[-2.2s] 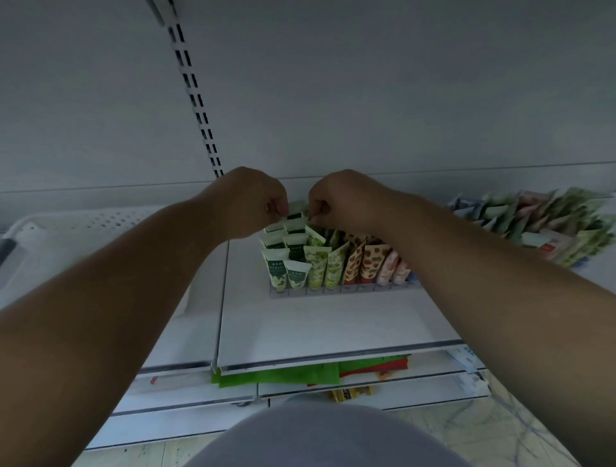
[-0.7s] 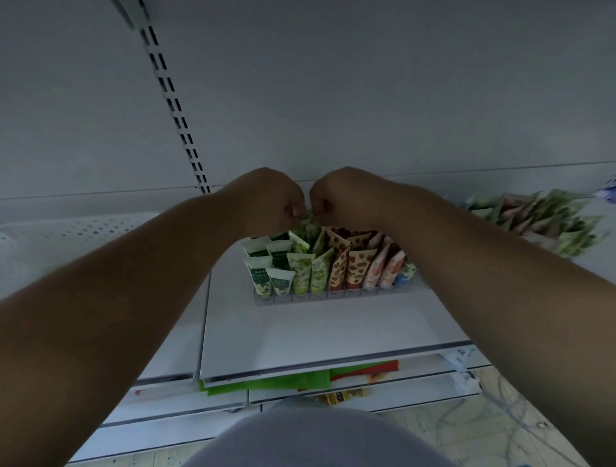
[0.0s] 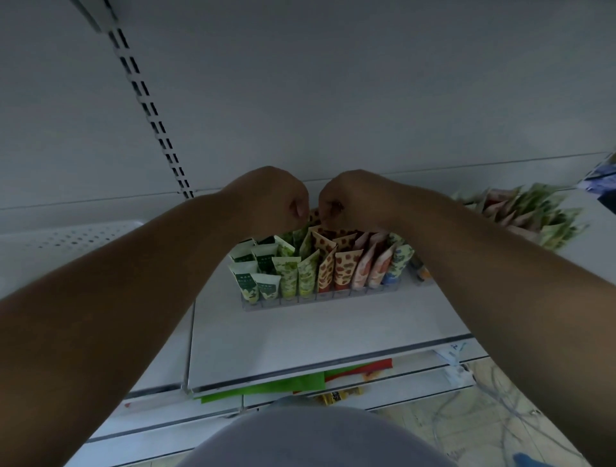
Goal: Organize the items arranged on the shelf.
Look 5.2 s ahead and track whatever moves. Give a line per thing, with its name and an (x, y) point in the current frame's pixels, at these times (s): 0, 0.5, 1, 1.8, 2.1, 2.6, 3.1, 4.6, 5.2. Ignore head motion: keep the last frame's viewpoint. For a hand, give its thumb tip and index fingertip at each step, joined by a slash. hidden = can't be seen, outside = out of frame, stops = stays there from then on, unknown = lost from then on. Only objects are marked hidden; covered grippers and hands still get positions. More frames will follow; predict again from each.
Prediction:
left hand: (304, 217)/(306, 216) (298, 220)/(307, 217) (320, 211)/(323, 209) (339, 217)/(340, 212) (333, 215)/(331, 215) (334, 215)/(332, 213) (353, 214)/(355, 209) (337, 214)/(336, 209) (247, 241)/(251, 236)
right hand: (327, 221)/(327, 222) (326, 220)/(332, 221) (347, 222)/(348, 220) (366, 212)/(362, 212) (366, 217)/(368, 218) (371, 220)/(372, 221) (382, 217)/(379, 214) (370, 208)/(369, 201) (271, 235)/(277, 232)

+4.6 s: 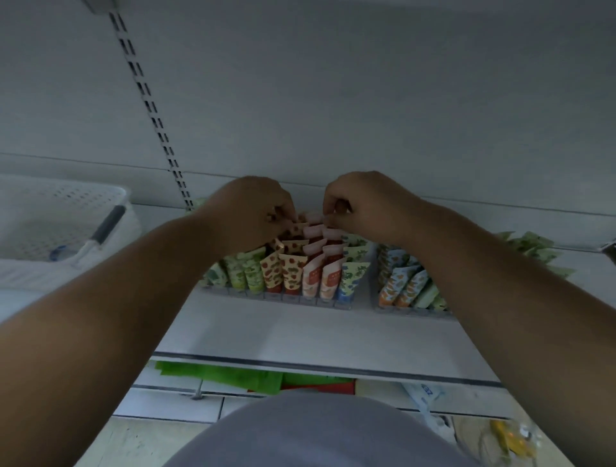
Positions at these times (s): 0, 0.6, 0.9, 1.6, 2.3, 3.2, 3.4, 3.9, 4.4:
left hand: (291, 218)/(293, 212) (199, 224)/(205, 220) (202, 222)/(210, 220) (196, 205)/(204, 204) (195, 207)/(202, 202) (211, 227)/(216, 225) (211, 223)/(212, 224) (212, 225)/(217, 225) (238, 227)/(239, 228)
right hand: (324, 218)/(326, 211) (222, 223)/(229, 222) (219, 234)/(229, 226) (213, 215)/(214, 208) (214, 219)/(217, 218) (244, 236)/(244, 233) (246, 239)/(245, 236) (239, 232)/(245, 233) (250, 242)/(252, 231)

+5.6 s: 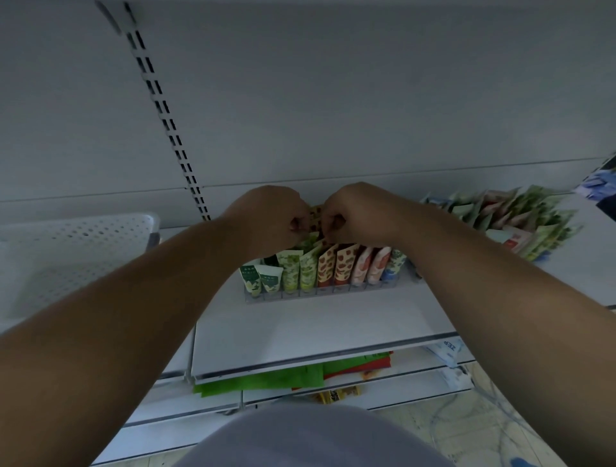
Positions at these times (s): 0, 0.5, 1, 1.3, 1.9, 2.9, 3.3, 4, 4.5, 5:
left hand: (304, 227)/(304, 229) (323, 232)/(324, 230) (322, 227)/(323, 227) (338, 221)/(339, 220) (354, 221)/(351, 218) (382, 225)/(385, 221) (381, 225)/(384, 221) (245, 247)/(250, 241) (233, 248)/(243, 247) (237, 252)/(244, 249)
right hand: (330, 237)/(330, 237) (350, 231)/(345, 228) (347, 230)/(341, 226) (371, 225)/(363, 221) (372, 219)/(373, 217) (406, 228)/(402, 224) (406, 226)/(406, 223) (296, 242)/(297, 241) (270, 253)/(272, 260) (271, 253)/(276, 254)

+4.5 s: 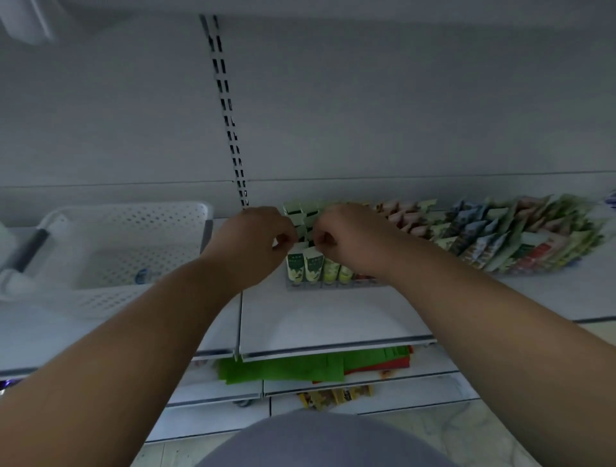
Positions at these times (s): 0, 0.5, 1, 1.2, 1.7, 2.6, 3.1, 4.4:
left hand: (287, 236)/(295, 236) (290, 240)/(296, 237) (311, 241)/(314, 243) (310, 238)/(314, 242) (314, 240)/(317, 237) (331, 241)/(336, 238) (353, 241)/(353, 238) (373, 243)/(372, 237)
right hand: (320, 242)/(321, 249) (321, 242)/(324, 244) (339, 238)/(336, 239) (344, 241)/(338, 246) (339, 241)/(342, 244) (351, 248)/(359, 247) (378, 247)/(377, 247) (404, 232)/(406, 239)

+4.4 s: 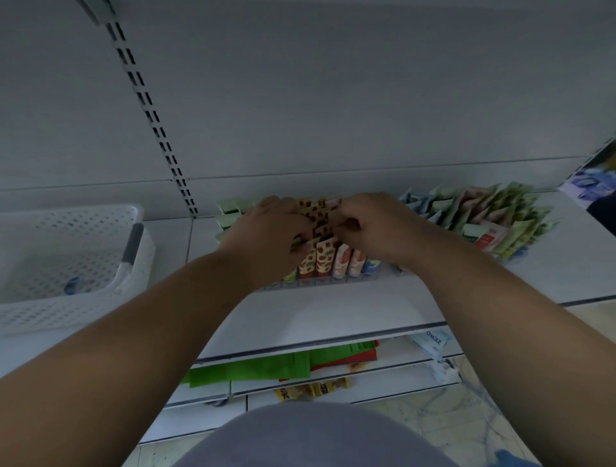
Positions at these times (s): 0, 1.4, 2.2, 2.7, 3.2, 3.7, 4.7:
left hand: (308, 242)/(309, 236) (360, 242)/(364, 234) (330, 245)/(318, 235) (321, 235)/(320, 238) (312, 249)/(315, 232) (305, 239)/(305, 239) (259, 244)/(263, 243)
right hand: (339, 230)/(342, 236) (391, 234)/(389, 233) (353, 242)/(343, 229) (347, 238)/(346, 236) (342, 247)/(348, 235) (331, 243)/(333, 239) (286, 247)/(291, 240)

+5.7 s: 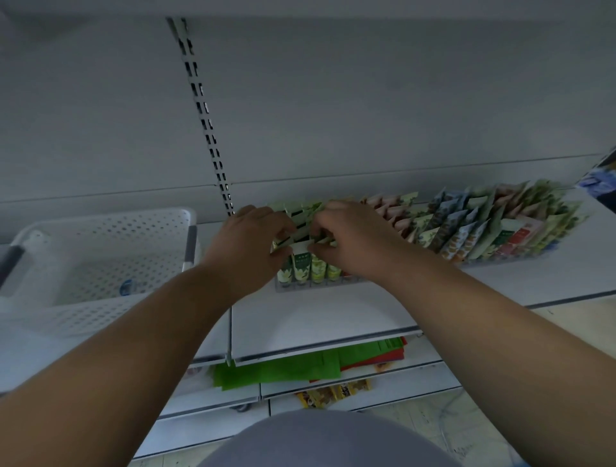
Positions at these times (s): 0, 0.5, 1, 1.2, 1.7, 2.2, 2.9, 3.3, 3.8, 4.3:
left hand: (288, 245)/(291, 230) (280, 236)/(289, 231) (279, 223)/(283, 224) (279, 223)/(284, 223) (279, 242)/(283, 242) (293, 244)/(295, 235) (301, 221)/(302, 222) (305, 219)/(306, 219) (317, 204)/(316, 203) (310, 210)/(317, 206)
right hand: (308, 246)/(315, 233) (310, 233)/(311, 229) (302, 223)/(305, 223) (305, 220)/(306, 221) (300, 243)/(303, 240) (305, 235)/(313, 241) (320, 223)/(323, 223) (352, 188)/(354, 195) (335, 202)/(331, 203) (334, 206)/(333, 205)

